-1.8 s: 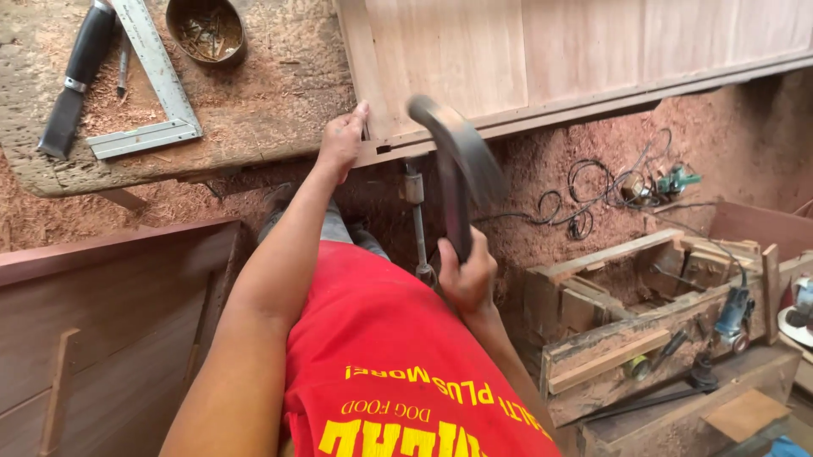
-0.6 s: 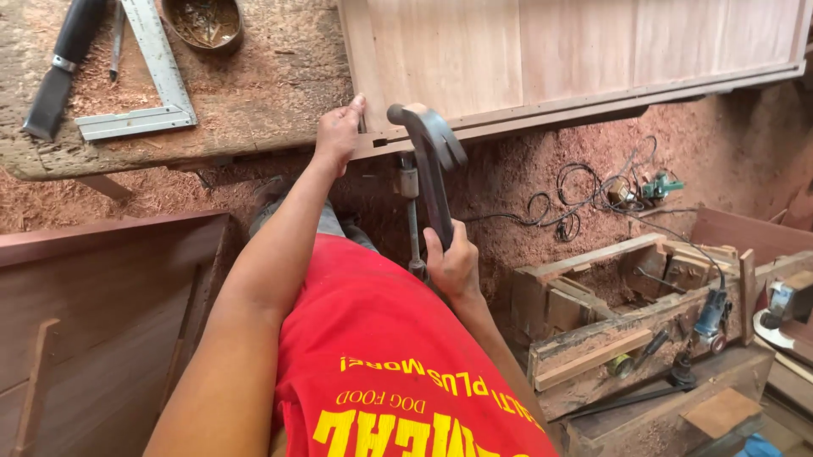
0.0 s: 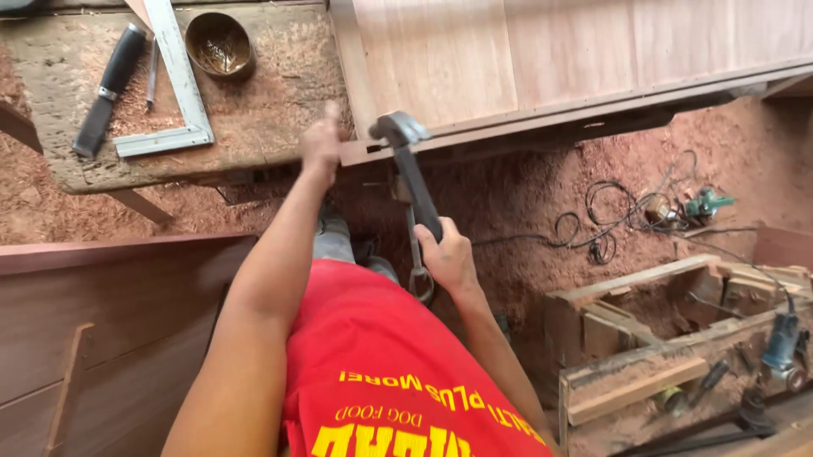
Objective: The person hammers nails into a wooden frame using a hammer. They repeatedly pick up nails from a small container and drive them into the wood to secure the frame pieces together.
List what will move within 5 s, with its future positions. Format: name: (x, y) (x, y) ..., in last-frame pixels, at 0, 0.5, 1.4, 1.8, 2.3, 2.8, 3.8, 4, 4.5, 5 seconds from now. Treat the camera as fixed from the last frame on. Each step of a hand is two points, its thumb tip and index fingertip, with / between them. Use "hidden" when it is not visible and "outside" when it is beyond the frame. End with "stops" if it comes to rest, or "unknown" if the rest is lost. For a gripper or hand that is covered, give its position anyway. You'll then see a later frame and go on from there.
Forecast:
claw hammer with black handle: (414, 180) (477, 186) (454, 138) (457, 141) (458, 144) (443, 147) (437, 16) outside outside outside
left hand: (331, 104)/(344, 132) (190, 220)/(195, 221) outside (201, 18)/(206, 30) (202, 34)/(196, 45) outside outside outside outside outside
right hand: (420, 228)/(430, 221) (465, 225)/(463, 234) (433, 158)/(429, 174) (436, 158)/(433, 175) (438, 163)/(432, 174) (421, 161)/(415, 177) (411, 47)/(412, 64) (397, 1)/(400, 17) outside outside

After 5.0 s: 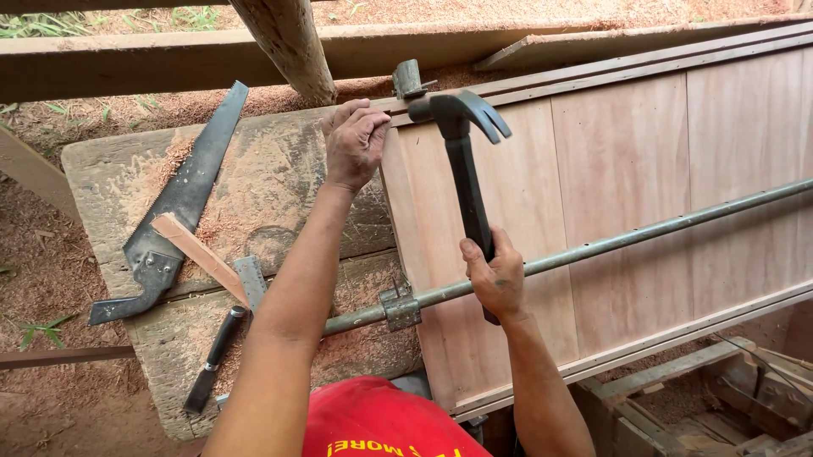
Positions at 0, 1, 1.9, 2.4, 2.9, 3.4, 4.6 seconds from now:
claw hammer with black handle: (467, 188) (452, 171) (469, 162) (443, 180) (453, 195) (546, 396) (347, 352)
left hand: (390, 122)/(388, 119) (334, 74)/(348, 89) (351, 83)/(359, 117) (351, 86)/(359, 116) (347, 85)/(356, 116) (245, 189)/(261, 201) (324, 401)/(335, 396)
right hand: (464, 240)/(470, 235) (451, 238)/(467, 224) (469, 217)/(486, 208) (459, 220)/(477, 212) (467, 240)/(485, 236) (519, 430)/(528, 427) (332, 415)/(335, 388)

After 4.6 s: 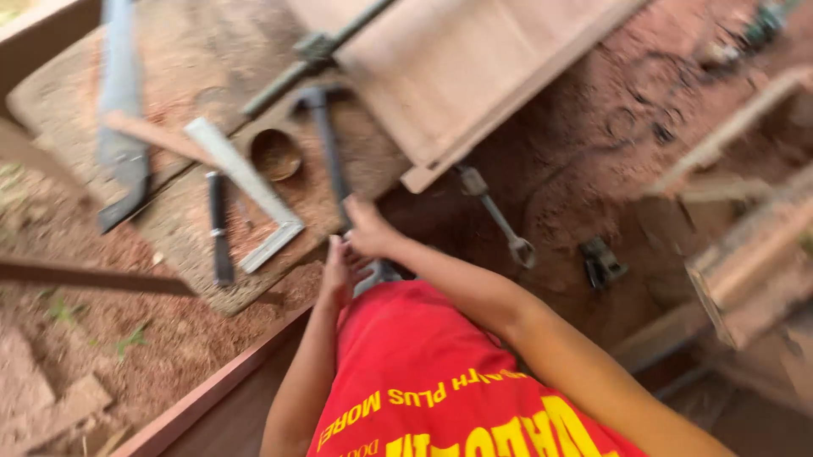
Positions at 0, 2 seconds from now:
left hand: (344, 240)/(356, 240) (441, 232)/(435, 207)
right hand: (349, 232)/(343, 213) (505, 256)/(530, 211)

